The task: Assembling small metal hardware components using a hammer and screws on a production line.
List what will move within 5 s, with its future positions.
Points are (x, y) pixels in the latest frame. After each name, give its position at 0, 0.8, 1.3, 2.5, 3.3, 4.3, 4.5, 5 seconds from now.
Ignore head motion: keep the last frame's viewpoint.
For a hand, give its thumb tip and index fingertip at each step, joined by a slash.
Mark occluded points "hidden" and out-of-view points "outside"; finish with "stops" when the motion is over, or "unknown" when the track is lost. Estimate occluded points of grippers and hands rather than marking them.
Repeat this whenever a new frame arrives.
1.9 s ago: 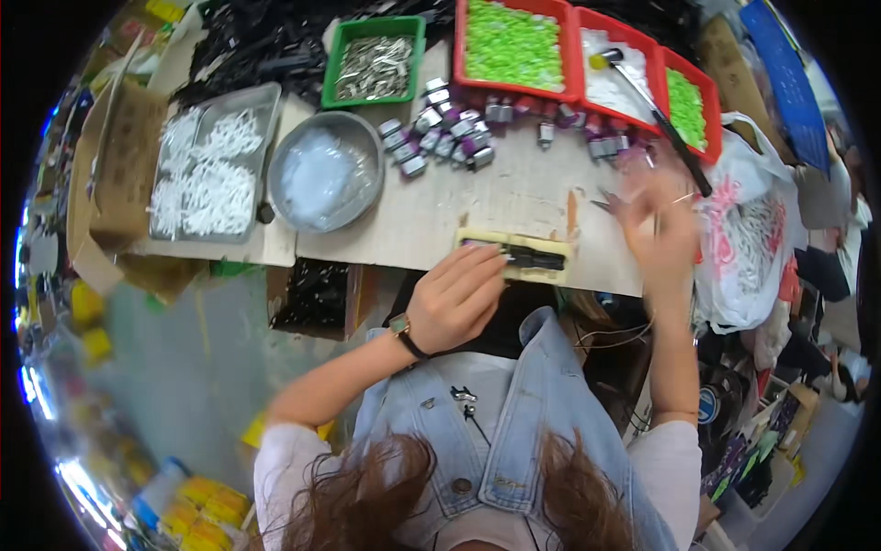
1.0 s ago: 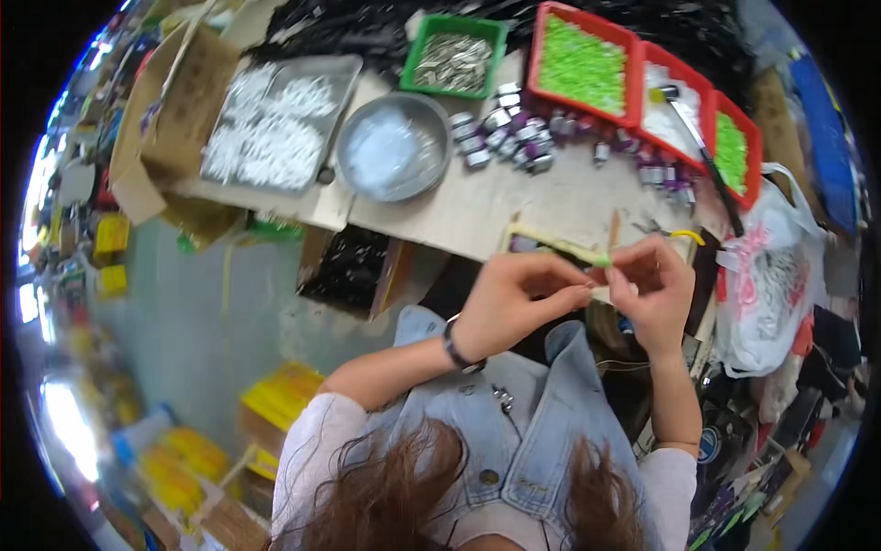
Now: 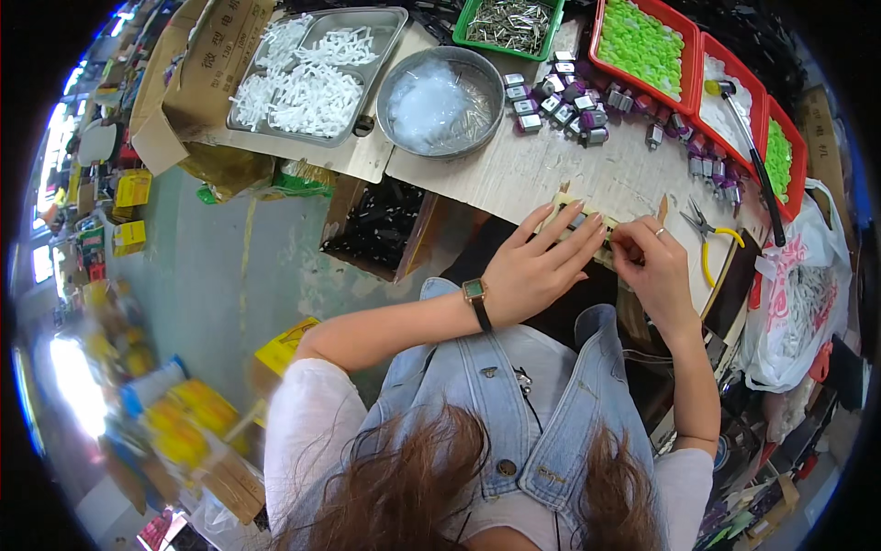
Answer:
black plastic cover: hidden hidden hidden hidden hidden hidden (772, 80) (642, 206)
white plastic lever: hidden hidden (335, 8) (545, 199) (612, 238) hidden hidden (611, 236)
white plastic rod piece: hidden hidden hidden (564, 212) (642, 260) stops
left hand: (577, 276)/(603, 234) (360, 46)/(354, 36) (340, 13)/(341, 10) (524, 191)/(531, 187) (598, 243)/(604, 222) (612, 261)/(608, 251) (630, 244)/(628, 220) (632, 215)/(656, 189)
right hand: (618, 248)/(620, 237) (627, 251)/(645, 213) (796, 267)/(796, 260) (602, 220)/(604, 208) (645, 267)/(648, 250) (764, 89)/(771, 87) (773, 83)/(777, 81) (671, 235)/(665, 205)

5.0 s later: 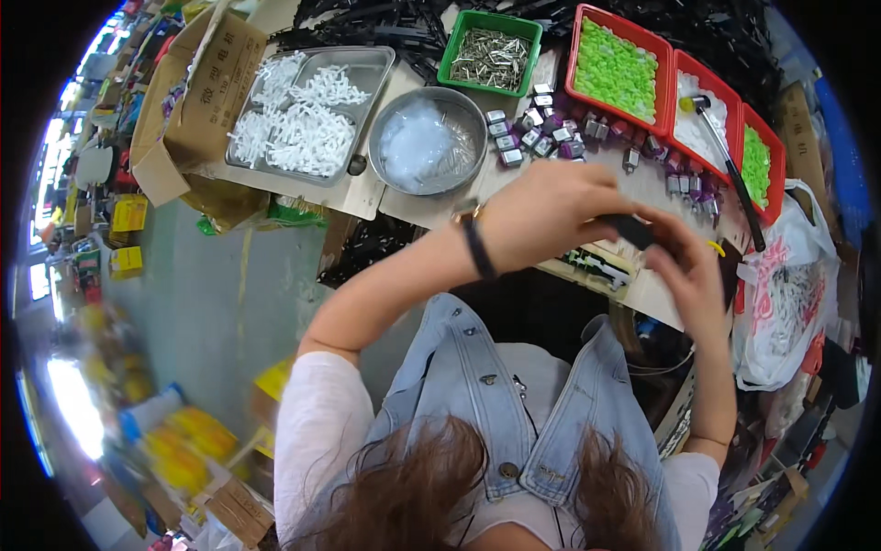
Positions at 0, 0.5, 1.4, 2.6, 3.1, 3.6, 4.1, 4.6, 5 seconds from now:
yellow-handled pliers: (716, 248) (716, 248) (716, 248) (716, 248) (691, 245) (663, 225) (532, 258) (494, 227) (670, 257)
black-handled hammer: (730, 164) (730, 164) (670, 299) (722, 155) (721, 165) stops
black plastic housing with motor: (592, 264) (592, 264) (592, 264) (592, 264) (538, 219) (521, 212) (447, 278) hidden hidden
black plastic cover: (622, 227) (590, 264) (587, 252) (587, 252) (528, 229) (539, 208) (505, 247) hidden hidden
left hand: (609, 239)/(631, 213) (570, 269)/(580, 246) (557, 274)/(592, 245) (611, 296)/(633, 273) (545, 221)/(556, 232) (532, 211)/(550, 214) (508, 248)/(506, 225) (360, 255)/(350, 224) (429, 26)/(438, 23)
right hand: (649, 253)/(642, 225) (604, 280)/(612, 259) (674, 330)/(676, 329) (724, 179)/(733, 170) (685, 269)/(700, 235) (675, 212)/(662, 205) (567, 255)/(572, 245) (517, 238)/(521, 218) (665, 265)/(677, 247)

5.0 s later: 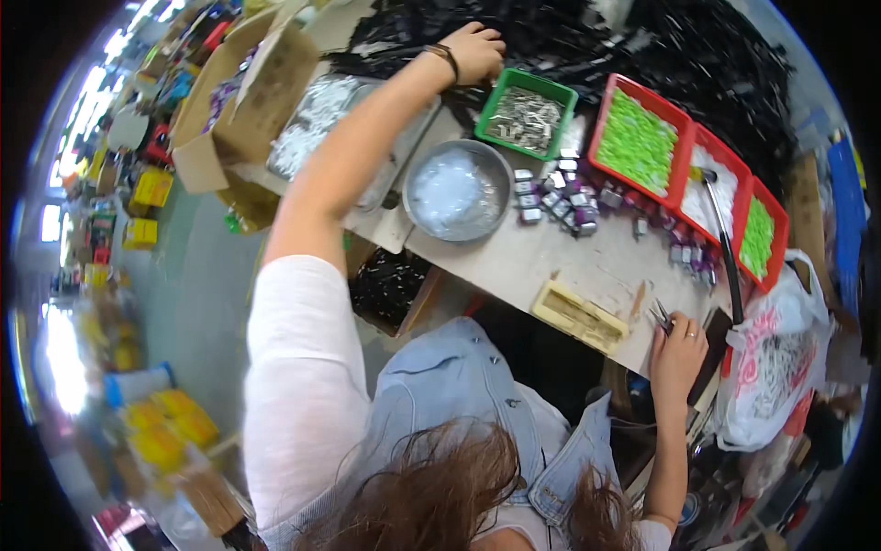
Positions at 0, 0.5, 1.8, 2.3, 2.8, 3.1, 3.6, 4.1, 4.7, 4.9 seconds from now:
yellow-handled pliers: (666, 324) (690, 339) stops
black plastic housing: hidden (478, 21) hidden hidden (591, 321) stops
left hand: (481, 74)/(490, 72) (484, 41)/(497, 32) (529, 123)/(529, 108) (537, 117)/(533, 116) (534, 96)/(535, 99) (521, 104)/(521, 104) (510, 103)/(511, 99) (539, 115)/(538, 110) (517, 110)/(517, 113) (519, 111)/(516, 114)
right hand: (662, 331)/(675, 315) (633, 233)/(638, 222) (554, 314)/(560, 302) (551, 313)/(561, 301) (654, 166)/(660, 146) (747, 378)/(777, 365) (780, 371)/(786, 363) (777, 380)/(789, 372) (645, 155)/(647, 139) (645, 158)/(643, 152)

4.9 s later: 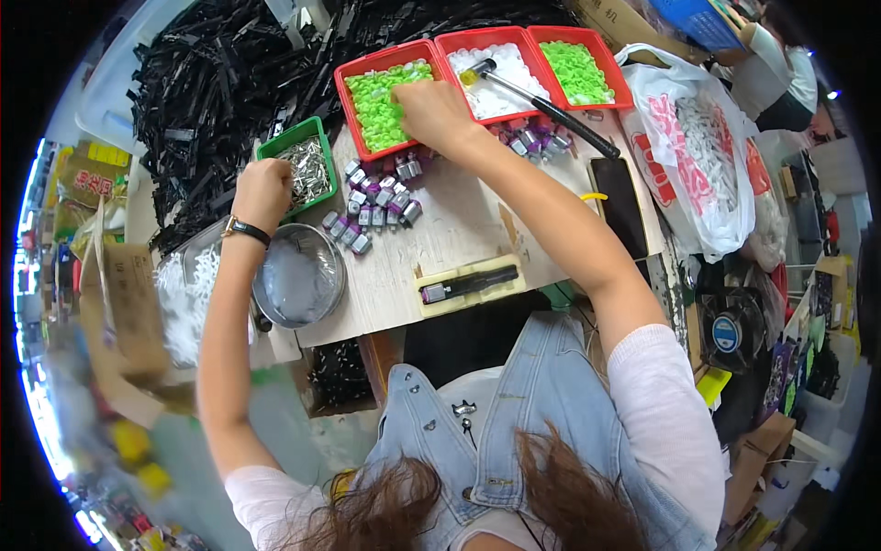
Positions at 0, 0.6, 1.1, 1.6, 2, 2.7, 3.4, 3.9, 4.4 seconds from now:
small green gear: hidden (427, 159) (464, 273) (471, 309) (461, 284) stops
small white gear: hidden hidden hidden hidden hidden hidden hidden (487, 79) (478, 276)
left hand: (285, 176)/(286, 180) (358, 207)/(363, 205) (454, 300)/(457, 291) (471, 330)/(464, 322) (457, 312)/(452, 307) (449, 315)/(452, 304) (465, 295)/(466, 287) (456, 304)/(457, 295) (473, 296)/(472, 288)
right hand: (410, 108)/(405, 106) (436, 160)/(426, 151) (472, 276)/(464, 263) (485, 310)/(483, 301) (477, 275)/(473, 269) (509, 83)/(505, 75) (489, 87)/(489, 80) (487, 92)/(490, 88) (493, 280)/(495, 271)

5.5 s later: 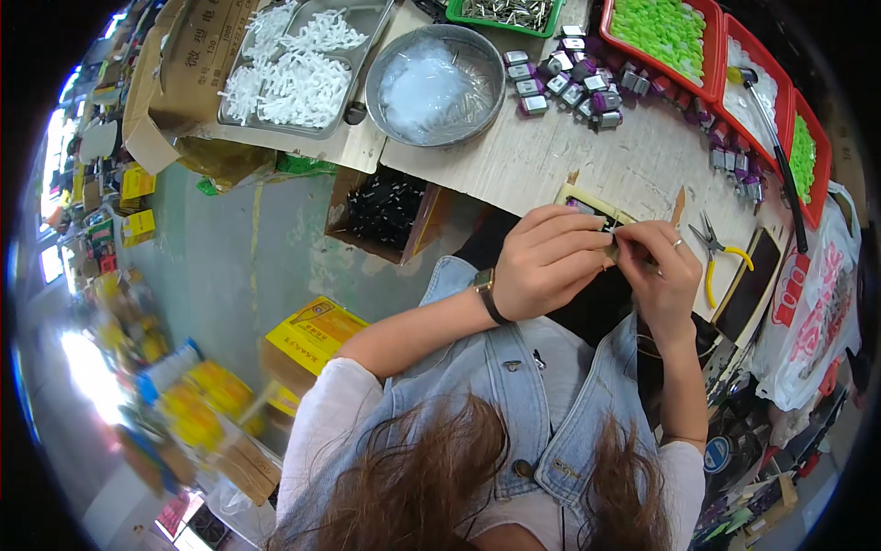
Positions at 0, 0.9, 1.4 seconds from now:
left hand: (599, 262)/(600, 256) (573, 228)/(581, 218) (572, 233)/(592, 223)
right hand: (626, 243)/(628, 233) (648, 232)/(654, 222) (641, 237)/(644, 223)

